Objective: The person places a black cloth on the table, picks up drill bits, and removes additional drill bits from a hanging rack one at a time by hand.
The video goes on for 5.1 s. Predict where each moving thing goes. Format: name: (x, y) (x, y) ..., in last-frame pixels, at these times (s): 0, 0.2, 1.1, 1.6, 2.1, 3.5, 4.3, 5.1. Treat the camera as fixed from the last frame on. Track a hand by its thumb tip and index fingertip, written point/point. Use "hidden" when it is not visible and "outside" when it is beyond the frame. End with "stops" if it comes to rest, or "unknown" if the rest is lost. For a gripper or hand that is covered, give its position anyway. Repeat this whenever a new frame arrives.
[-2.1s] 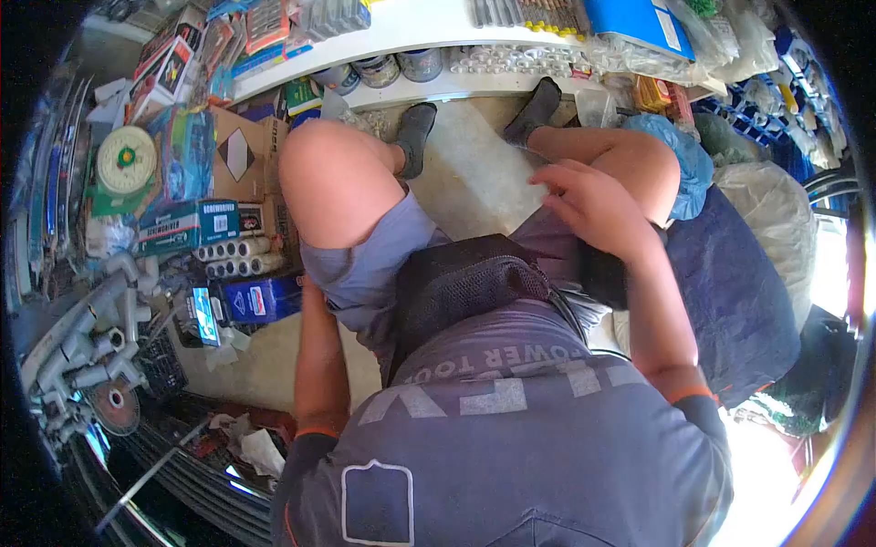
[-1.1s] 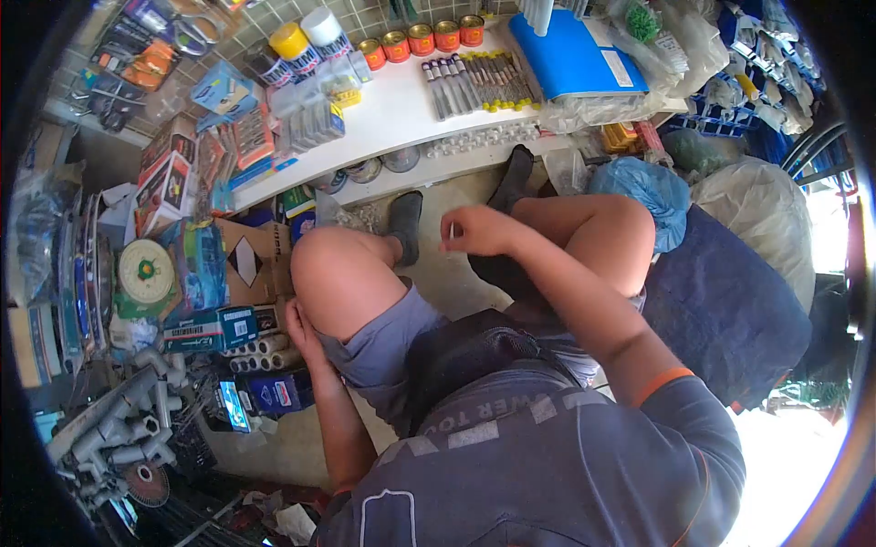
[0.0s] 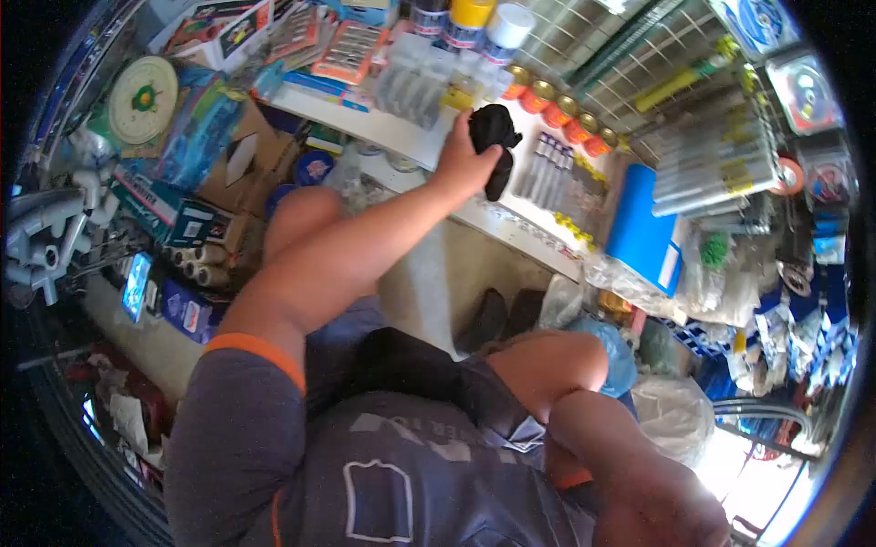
bunch of yellow-capped drill bits: (583, 200) (583, 200) (583, 200) (583, 200) (583, 200) (583, 200) (575, 189) (569, 187)
left hand: (498, 152)/(476, 115) (504, 155)/(471, 121) (509, 173)/(495, 156) (524, 183)/(513, 172) (548, 223)/(555, 207) (515, 235)/(548, 201) unknown

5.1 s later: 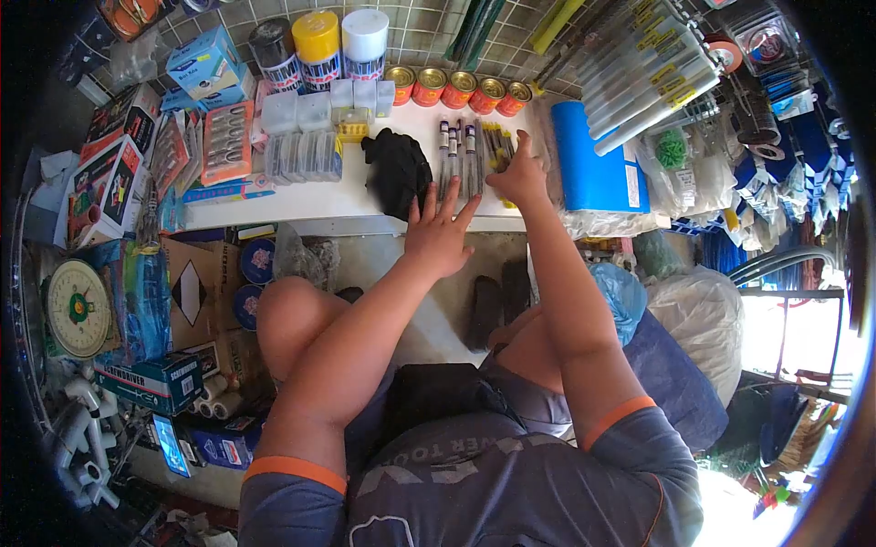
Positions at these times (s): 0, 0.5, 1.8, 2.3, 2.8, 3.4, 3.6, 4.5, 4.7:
bunch of yellow-capped drill bits: (501, 159) (502, 157) (533, 115) (520, 126) (536, 116) (446, 161) (458, 154) (455, 245) (470, 245)
left hand: (467, 248)/(477, 196) (465, 248)/(475, 196) (478, 215)/(475, 187) (471, 222)/(471, 194) (482, 194)/(472, 154) (434, 161)/(467, 156) (430, 155)/(458, 139) (463, 219)/(450, 199) (488, 237)/(474, 203)
right hand: (491, 181)/(527, 128) (497, 180)/(511, 126) (510, 117)/(528, 111) (501, 132)/(517, 123) (507, 116)/(522, 110) (430, 198)/(446, 160) (433, 195)/(458, 141) (477, 216)/(440, 223) (477, 219)/(454, 222)

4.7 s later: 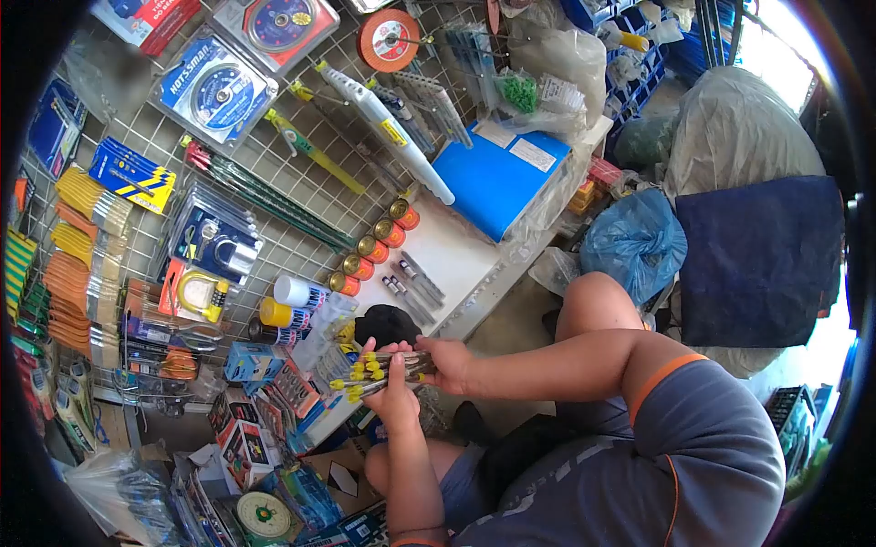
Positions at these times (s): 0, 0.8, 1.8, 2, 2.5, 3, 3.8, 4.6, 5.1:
yellow-capped drill bit tube: hidden hidden hidden hidden (453, 95) (487, 92) (499, 102) (459, 103) hidden
left hand: (398, 356)/(378, 346) (436, 364)/(398, 356) (370, 352)/(373, 347) (376, 353)/(375, 348) (352, 360)/(357, 353) (349, 369)/(362, 361) (360, 367)/(374, 357) (357, 355)/(371, 346) (370, 353)/(380, 342)
right hand: (417, 334)/(411, 345) (418, 324)/(413, 338) (401, 365)/(407, 355) (410, 361)/(416, 352) (440, 136)/(445, 125) (496, 117)/(500, 117) (509, 121)/(507, 120) (457, 98)/(460, 102) (461, 92)/(467, 85)

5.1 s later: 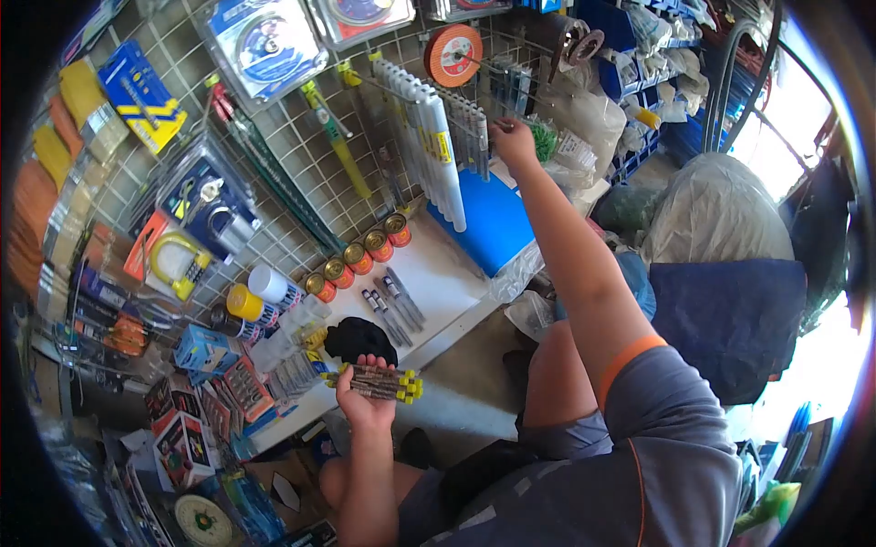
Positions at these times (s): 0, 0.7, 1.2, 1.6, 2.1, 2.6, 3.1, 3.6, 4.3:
bunch of yellow-capped drill bits: (375, 383) (391, 397) (382, 398) (388, 401) (393, 401) (395, 405) (392, 404) (393, 402) (376, 396)
yellow-capped drill bit tube: hidden (383, 374) (375, 358) (473, 188) (534, 160) (531, 145) (533, 145) (524, 143) hidden
left hand: (349, 366)/(361, 357) (382, 375)/(377, 361) (372, 375)/(373, 372) (375, 375)/(377, 374) (381, 377)/(381, 374) (383, 380)/(383, 377) (380, 380)/(380, 377) (382, 379)/(382, 377) (363, 373)/(364, 371)
right hand: (491, 126)/(496, 120) (412, 390)/(412, 384) (413, 371)/(408, 367) (483, 229)/(475, 222) (536, 188)/(524, 187) (537, 170)/(526, 167) (538, 170)/(528, 169) (526, 168)/(518, 165) (476, 123)/(475, 123)

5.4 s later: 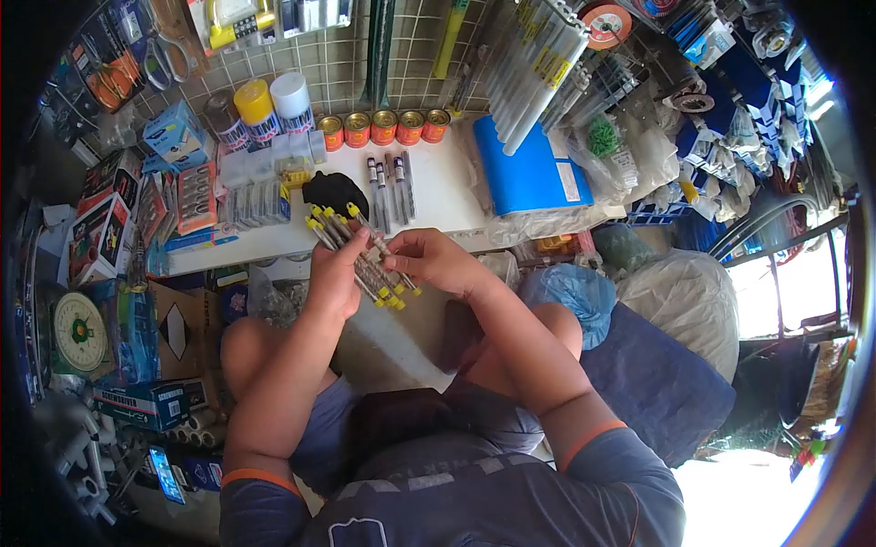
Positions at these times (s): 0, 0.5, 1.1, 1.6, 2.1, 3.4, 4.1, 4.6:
bunch of yellow-capped drill bits: (359, 258) (344, 269) (351, 270) (348, 274) (351, 267) (349, 267) stops
yellow-capped drill bit tube: (382, 248) (541, 139) (614, 137) (610, 132) (579, 86) hidden hidden hidden
yellow-capped drill bit tube: hidden hidden hidden hidden hidden (379, 262) (432, 192) (598, 134)
left hand: (365, 231)/(360, 227) (342, 235)/(344, 235) (352, 238)/(353, 234) (351, 242)/(351, 238) (356, 239)/(354, 235) (361, 240)/(360, 233) (347, 234)/(349, 224) (345, 234)/(349, 224)
right hand: (388, 262)/(385, 256) (538, 168)/(528, 161) (608, 159)/(602, 150) (603, 154)/(601, 145) (574, 102)/(573, 98) (381, 283)/(375, 276) (433, 229)/(419, 207) (581, 161)/(588, 152)

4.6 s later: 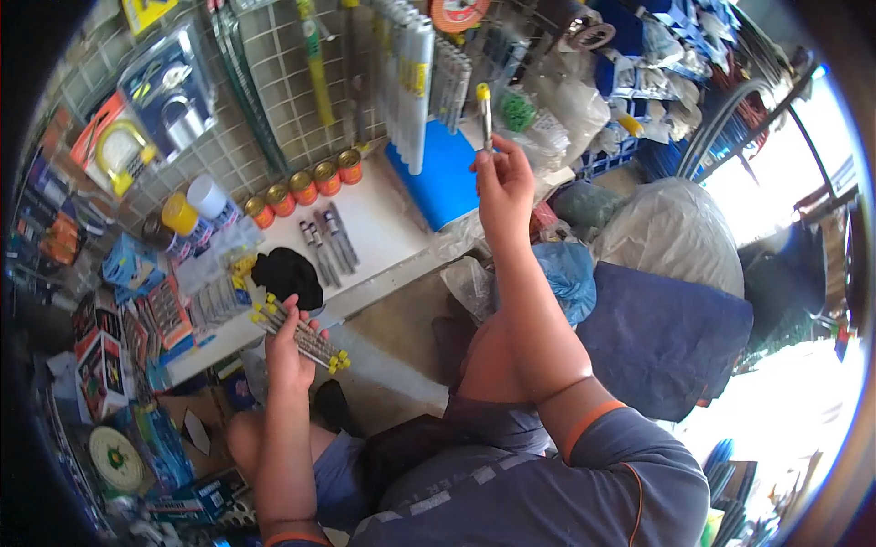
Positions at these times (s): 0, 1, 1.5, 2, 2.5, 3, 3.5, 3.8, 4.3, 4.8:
yellow-capped drill bit tube: (486, 120) (506, 103) (471, 73) hidden hidden hidden hidden hidden hidden hidden
yellow-capped drill bit tube: hidden hidden hidden hidden hidden (321, 319) (338, 236) (441, 148) (545, 104) (517, 108)
left hand: (291, 309)/(293, 297) (308, 302)/(309, 293) (302, 299)/(303, 290) (293, 300)/(294, 291) (305, 305)/(303, 292) (319, 307)/(316, 295) (286, 301)/(294, 290) (279, 312)/(290, 302) (284, 315)/(294, 309) (315, 305)/(323, 307)
right hand: (477, 156)/(483, 142) (499, 123)/(502, 112) (467, 86)/(468, 75) (482, 113)/(490, 104) (341, 330)/(337, 307) (341, 340)/(342, 330) (367, 260)/(361, 262) (451, 184)/(442, 183) (541, 136)/(524, 139) (520, 135)/(507, 138)

